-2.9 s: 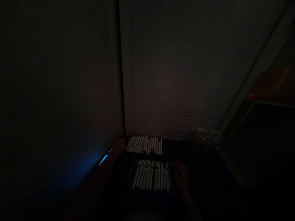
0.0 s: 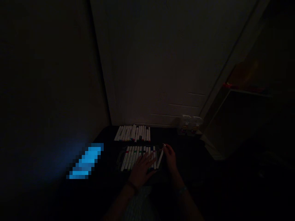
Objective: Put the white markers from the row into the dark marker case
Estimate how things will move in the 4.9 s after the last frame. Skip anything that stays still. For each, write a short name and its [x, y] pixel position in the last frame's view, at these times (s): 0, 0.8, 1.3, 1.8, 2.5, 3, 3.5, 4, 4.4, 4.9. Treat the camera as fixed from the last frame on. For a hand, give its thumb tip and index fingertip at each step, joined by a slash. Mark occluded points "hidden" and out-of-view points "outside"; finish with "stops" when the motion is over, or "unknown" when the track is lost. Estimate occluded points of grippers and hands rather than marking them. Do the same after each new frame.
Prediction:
right hand: [166, 148]/[164, 145] [162, 150]/[163, 142] [162, 150]/[162, 143] [162, 149]/[163, 143] stops

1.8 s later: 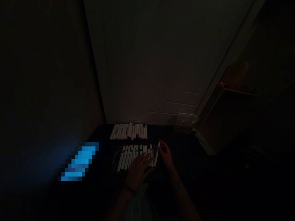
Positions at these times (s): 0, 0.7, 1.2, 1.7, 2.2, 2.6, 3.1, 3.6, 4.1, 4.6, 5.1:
right hand: [160, 147]/[160, 141] [159, 147]/[158, 141] [159, 147]/[159, 141] [159, 147]/[159, 142] [158, 148]/[157, 142] [157, 148]/[158, 142] [157, 148]/[157, 142] [157, 148]/[155, 144] [158, 148]/[156, 143] [158, 147]/[158, 142] [154, 149]/[154, 144]

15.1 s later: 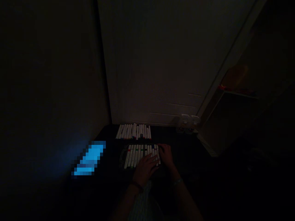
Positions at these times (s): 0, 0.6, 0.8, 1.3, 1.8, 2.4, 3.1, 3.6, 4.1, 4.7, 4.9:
left hand: [158, 168]/[161, 160] [158, 167]/[160, 159] [157, 167]/[161, 160] [157, 167]/[160, 159] [157, 167]/[160, 159] [157, 167]/[160, 159] [158, 167]/[160, 159] [158, 167]/[160, 160] [158, 168]/[161, 160] [157, 169]/[159, 162] [148, 167]/[152, 160]
right hand: [161, 148]/[158, 145] [162, 148]/[158, 144] [161, 148]/[158, 144] [161, 148]/[158, 144] [162, 148]/[158, 144] [161, 148]/[158, 144] [161, 148]/[159, 144] [162, 148]/[159, 144] [161, 149]/[158, 145] [158, 156]/[155, 147] [157, 159]/[154, 150]

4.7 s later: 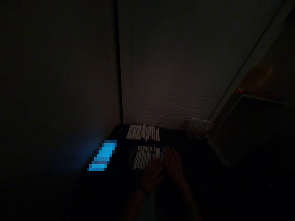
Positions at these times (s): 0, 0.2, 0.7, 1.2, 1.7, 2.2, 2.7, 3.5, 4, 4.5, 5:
left hand: [165, 173]/[168, 166] [157, 171]/[161, 164] [152, 163]/[154, 153] [151, 163]/[154, 154] [151, 164]/[154, 155] stops
right hand: [167, 160]/[164, 151] [165, 164]/[163, 154] [157, 162]/[158, 153] [157, 162]/[158, 153] [158, 162]/[159, 153] stops

